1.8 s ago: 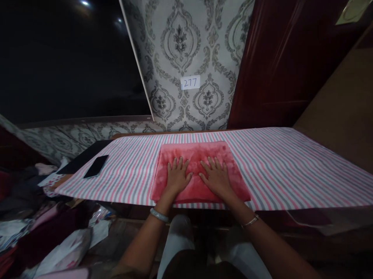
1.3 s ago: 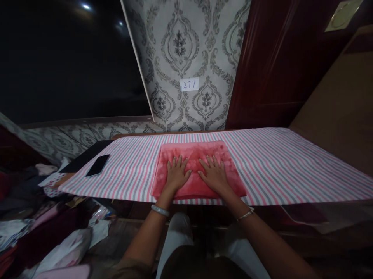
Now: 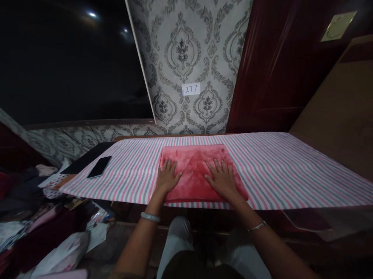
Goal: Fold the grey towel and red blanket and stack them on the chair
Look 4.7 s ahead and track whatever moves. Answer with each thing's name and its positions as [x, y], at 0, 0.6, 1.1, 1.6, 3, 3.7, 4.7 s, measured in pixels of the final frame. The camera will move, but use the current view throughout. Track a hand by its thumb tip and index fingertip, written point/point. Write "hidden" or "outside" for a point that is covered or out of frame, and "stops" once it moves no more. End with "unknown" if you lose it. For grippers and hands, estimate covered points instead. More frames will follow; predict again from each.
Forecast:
left hand: [180, 173]/[175, 162] [174, 174]/[169, 162] [163, 178]/[159, 173] [163, 180]/[155, 171] [199, 209]/[201, 187] [185, 181]/[182, 167] [191, 176]/[187, 163]
right hand: [206, 175]/[207, 163] [222, 175]/[223, 164] [237, 182]/[237, 172] [238, 185]/[240, 172] [206, 204]/[201, 186] [213, 180]/[211, 168] [200, 177]/[200, 166]

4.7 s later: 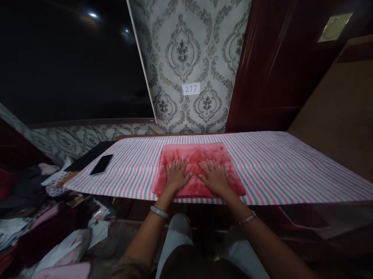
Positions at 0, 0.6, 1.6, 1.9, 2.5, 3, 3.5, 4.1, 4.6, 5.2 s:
folded red plush blanket: [196, 167] [197, 169] [200, 166] [203, 158] [198, 162] [197, 172] stops
left hand: [190, 174]/[186, 162] [162, 197]/[165, 178] [160, 165]/[166, 156] [162, 145]/[167, 137] [157, 130]/[155, 129] [168, 149]/[167, 151] [175, 146]/[171, 143] [193, 160]/[188, 153] [193, 161]/[188, 153] [183, 155]/[179, 150]
right hand: [200, 175]/[199, 164] [235, 193]/[236, 175] [226, 192]/[229, 176] [236, 180]/[236, 165] [229, 125]/[229, 124] [216, 149]/[217, 147] [207, 148]/[211, 140] [195, 161]/[197, 153] [195, 161]/[197, 153] [206, 151]/[209, 144]

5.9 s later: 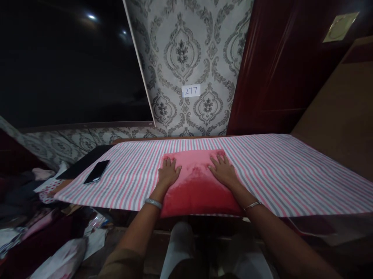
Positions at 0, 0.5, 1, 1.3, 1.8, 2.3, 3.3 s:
folded red plush blanket: [198, 179] [197, 180] [198, 180] [197, 179] [211, 162] hidden hidden
left hand: [179, 167]/[174, 160] [168, 168]/[165, 161] [167, 166]/[158, 165] [168, 167]/[158, 160] unknown
right hand: [209, 166]/[211, 158] [220, 165]/[226, 156] [228, 166]/[231, 163] [227, 169]/[230, 158] [257, 168]/[267, 140] unknown

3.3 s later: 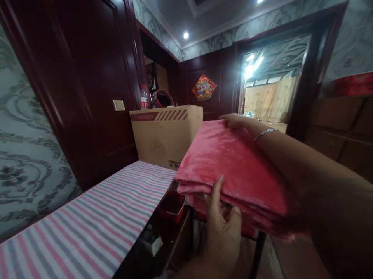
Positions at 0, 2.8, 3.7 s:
folded red plush blanket: [233, 169] [238, 166] [245, 174]
left hand: [242, 209]/[222, 177] [193, 169]/[187, 169] [147, 199]/[143, 194]
right hand: [223, 126]/[218, 123] [266, 141]/[270, 138] outside

